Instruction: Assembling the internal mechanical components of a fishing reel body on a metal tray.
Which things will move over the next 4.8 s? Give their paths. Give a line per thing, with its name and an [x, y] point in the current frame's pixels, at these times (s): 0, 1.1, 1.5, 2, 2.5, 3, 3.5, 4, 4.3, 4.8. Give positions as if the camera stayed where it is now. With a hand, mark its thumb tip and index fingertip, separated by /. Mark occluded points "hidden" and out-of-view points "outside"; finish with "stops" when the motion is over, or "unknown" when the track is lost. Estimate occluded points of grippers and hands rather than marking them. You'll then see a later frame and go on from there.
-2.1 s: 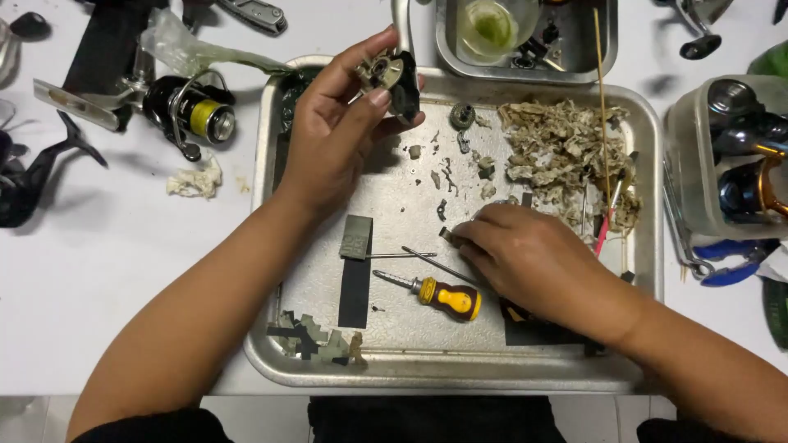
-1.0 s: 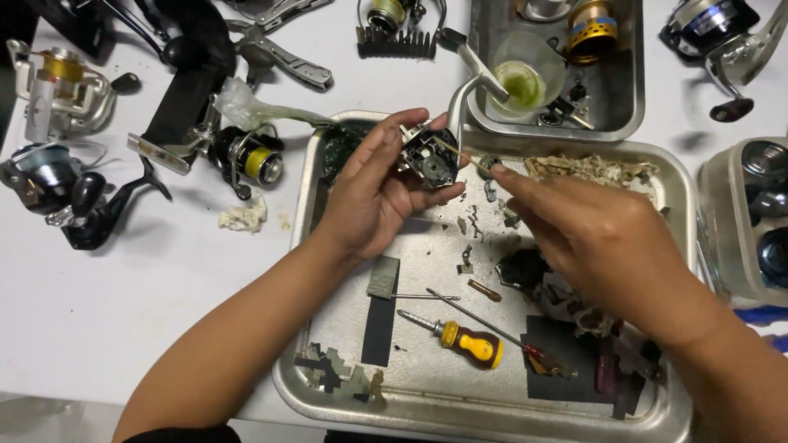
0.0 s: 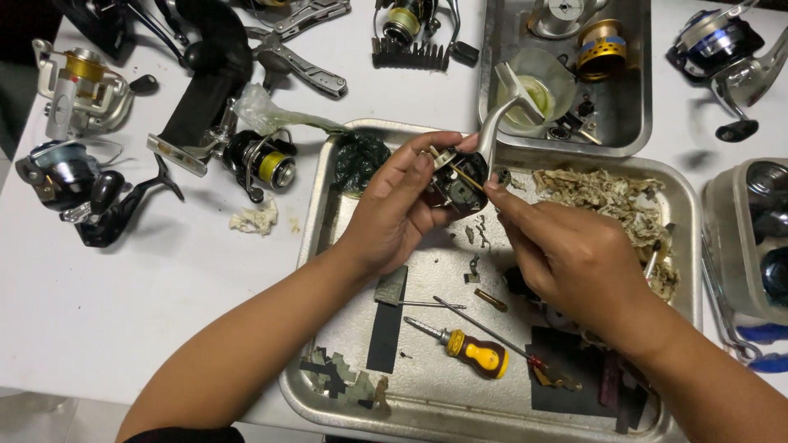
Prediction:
silver fishing reel body: [461, 178] [463, 183] [472, 186] [464, 183] [482, 210] [448, 159] [416, 139] [427, 147] [433, 156] [475, 209]
thin wooden skewer: [481, 188] [488, 195] [494, 197] [620, 229] [620, 239] [620, 248] [620, 257] [620, 257] [620, 257] hidden
brass pinion gear shaft: [490, 300] [490, 300] [490, 300] [490, 300] [490, 300] [490, 300] [483, 295] [476, 290] [472, 286] [501, 217]
small ball bearing: hidden hidden hidden hidden [481, 208] [522, 207] [437, 247] [437, 245] [437, 245] hidden
left hand: [431, 160]/[459, 143] [437, 170]/[463, 153] [446, 180]/[479, 154] [448, 181]/[475, 139] [494, 241]/[475, 150] [454, 173]/[422, 99] [416, 154]/[393, 94] [437, 166]/[409, 102] [444, 176]/[420, 105] [487, 240]/[484, 154]
right hand: [511, 224]/[487, 189] [516, 231]/[493, 194] [524, 234]/[504, 199] [624, 234]/[615, 212] [496, 209]/[495, 190] [531, 208]/[533, 207] [441, 246]/[441, 245] [479, 300]/[480, 283] [491, 308]/[478, 277] [521, 215]/[524, 205]

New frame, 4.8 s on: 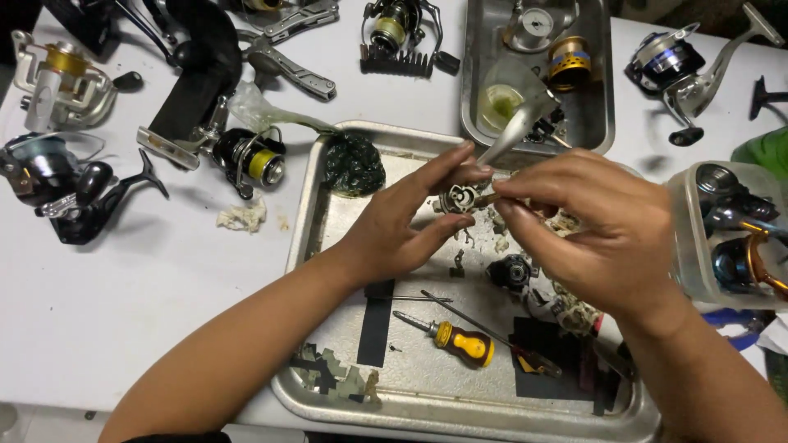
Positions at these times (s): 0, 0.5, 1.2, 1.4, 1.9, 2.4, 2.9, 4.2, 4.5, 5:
silver fishing reel body: [459, 199] [460, 204] [461, 202] [470, 211] [462, 236] [455, 243] [455, 244] [448, 228] [447, 223] [420, 173]
brass pinion gear shaft: [485, 201] [466, 203] [467, 200] [472, 194] [473, 200] [473, 207] [472, 210] [467, 199] [467, 195] [422, 142]
left hand: [470, 230]/[468, 147] [472, 232]/[474, 151] [468, 225]/[473, 151] [467, 208]/[469, 140] [465, 200]/[474, 151] [462, 200]/[475, 159] [463, 203]/[473, 159] [456, 196]/[472, 165] [454, 194]/[471, 164] [409, 150]/[418, 116]
right hand: [502, 201]/[505, 192] [475, 218]/[477, 203] [475, 211]/[470, 194] [483, 198]/[473, 185] [489, 196]/[473, 187] [488, 203]/[469, 205] [483, 205]/[465, 213] [483, 198]/[472, 190] [479, 196]/[466, 183] [482, 246]/[495, 250]

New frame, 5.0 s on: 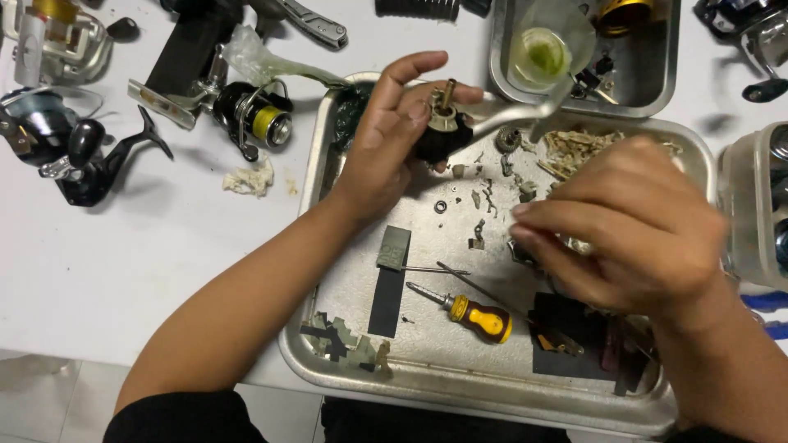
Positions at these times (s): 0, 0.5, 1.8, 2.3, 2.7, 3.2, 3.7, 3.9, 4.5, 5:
silver fishing reel body: [443, 132] [423, 109] [437, 106] [477, 142] [488, 153] [492, 157] [488, 155] [490, 156] [493, 161] [493, 168]
brass pinion gear shaft: [448, 94] [423, 78] [437, 82] [478, 132] [490, 147] [496, 151] [494, 151] [496, 152] [503, 158] [505, 167]
small ball bearing: [440, 206] [438, 207] [502, 171] [532, 150] [537, 138] [524, 145] [514, 152] [510, 154] [514, 160] [515, 169]
left hand: [431, 104]/[444, 63] [402, 100]/[405, 45] [419, 106]/[421, 51] [472, 150]/[481, 92] [484, 165]/[498, 106] [484, 171]/[503, 109] [490, 168]/[507, 105] [493, 172]/[509, 107] [493, 186]/[510, 113] [493, 202]/[514, 127]
right hand: [512, 219]/[528, 223] [440, 218]/[435, 199] [514, 167]/[511, 140] [547, 149]/[541, 114] [547, 143]/[546, 108] [538, 147]/[530, 130] [515, 169]/[518, 137] [511, 170]/[514, 140] [515, 173]/[514, 152] [512, 191]/[520, 165]

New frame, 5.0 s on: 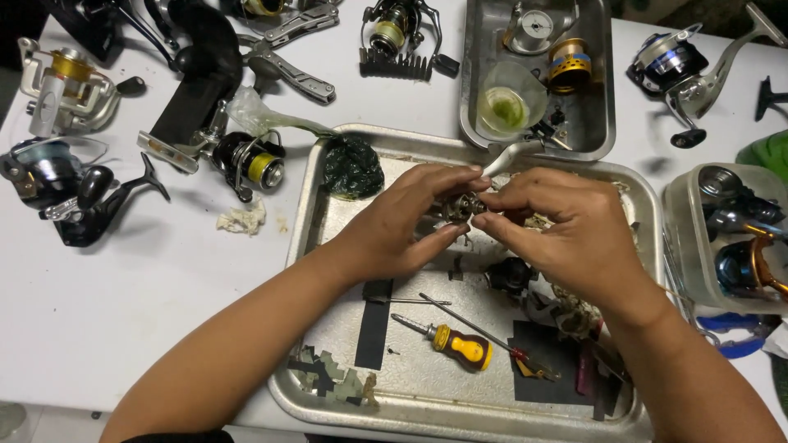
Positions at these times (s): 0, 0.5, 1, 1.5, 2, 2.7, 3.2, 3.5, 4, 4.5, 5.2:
silver fishing reel body: [461, 207] [457, 208] [455, 209] [457, 213] [449, 203] [443, 205] [439, 205] [430, 200] [408, 150] [425, 161] [449, 184]
brass pinion gear shaft: [470, 206] [467, 208] [466, 209] [466, 205] [466, 201] [457, 187] [446, 168] [429, 162] [410, 148] [430, 163] [464, 192]
small whitish bushing sleeve: [432, 209] [432, 209] [432, 209] [432, 209] [432, 209] [432, 209] [432, 209] [432, 209] [432, 209] [450, 204] [482, 195]
left hand: [463, 237]/[475, 172] [465, 240]/[477, 178] [463, 239]/[472, 176] [464, 240]/[478, 187] [464, 233]/[466, 158] [460, 215]/[453, 141] [442, 191]/[467, 161] [418, 164]/[456, 141] [418, 168]/[382, 89] [437, 191]/[397, 97] [465, 220]/[426, 113]
right hand: [476, 226]/[482, 203] [473, 229]/[479, 207] [476, 220]/[477, 205] [471, 221]/[476, 210] [468, 222]/[469, 203] [457, 204]/[464, 202] [449, 179]/[452, 176] [436, 179]/[444, 175] [445, 217]/[440, 195] [454, 218]/[459, 207] [482, 218]/[486, 187]

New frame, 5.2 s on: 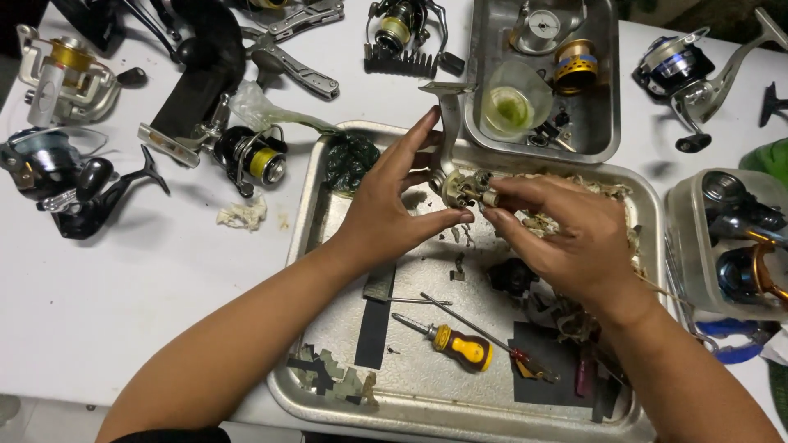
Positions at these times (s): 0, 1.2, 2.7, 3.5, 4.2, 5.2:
silver fishing reel body: [456, 185] [462, 199] [464, 217] [463, 211] [430, 157] [418, 147]
brass pinion gear shaft: [470, 193] [475, 205] [479, 219] [477, 214] [440, 156] [425, 138]
small whitish bushing sleeve: [489, 197] [485, 205] [490, 220] [485, 239] hidden hidden
left hand: [470, 221]/[433, 112] [471, 233]/[449, 123] [475, 246]/[459, 142] [474, 245]/[461, 139] [444, 184]/[384, 90] [434, 171]/[388, 102]
right hand: [488, 219]/[493, 188] [492, 213]/[484, 199] [490, 227]/[484, 214] [488, 233]/[485, 209] [508, 184]/[503, 174] [522, 195]/[500, 181]

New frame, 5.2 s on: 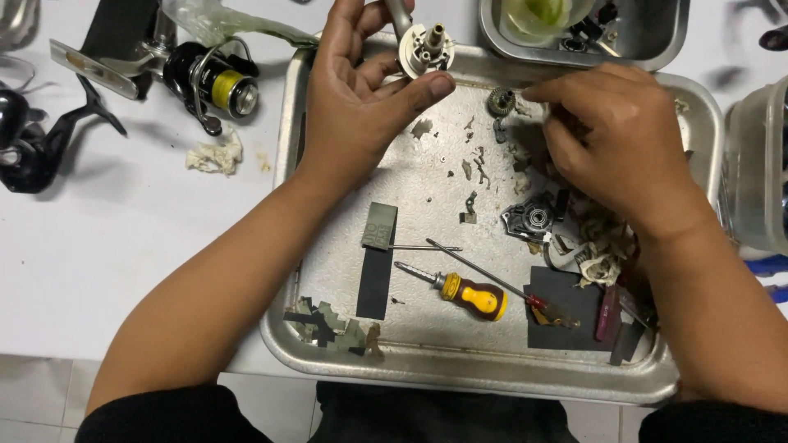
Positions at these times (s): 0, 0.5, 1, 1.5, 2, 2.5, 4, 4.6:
silver fishing reel body: [425, 52] [434, 63] [458, 92] [467, 120] [470, 127] [462, 118] [378, 157] hidden
brass pinion gear shaft: [435, 38] [444, 51] [475, 92] [501, 129] [503, 138] [500, 127] hidden hidden
small whitish bushing sleeve: hidden hidden [518, 122] [508, 131] [513, 141] [519, 134] [553, 104] [553, 88]
left hand: [446, 83]/outside [452, 97]/outside [477, 128]/outside [489, 171]/[455, 12] [489, 173]/[466, 23] [489, 161]/[459, 15] [404, 194]/[389, 72] [471, 128]/[499, 43]
right hand: [556, 113]/[529, 96] [482, 216]/[461, 195] [516, 133]/[521, 116] [505, 142]/[510, 118] [512, 140]/[516, 132] [533, 137]/[531, 128] [562, 110]/[564, 96] [564, 92]/[552, 78]

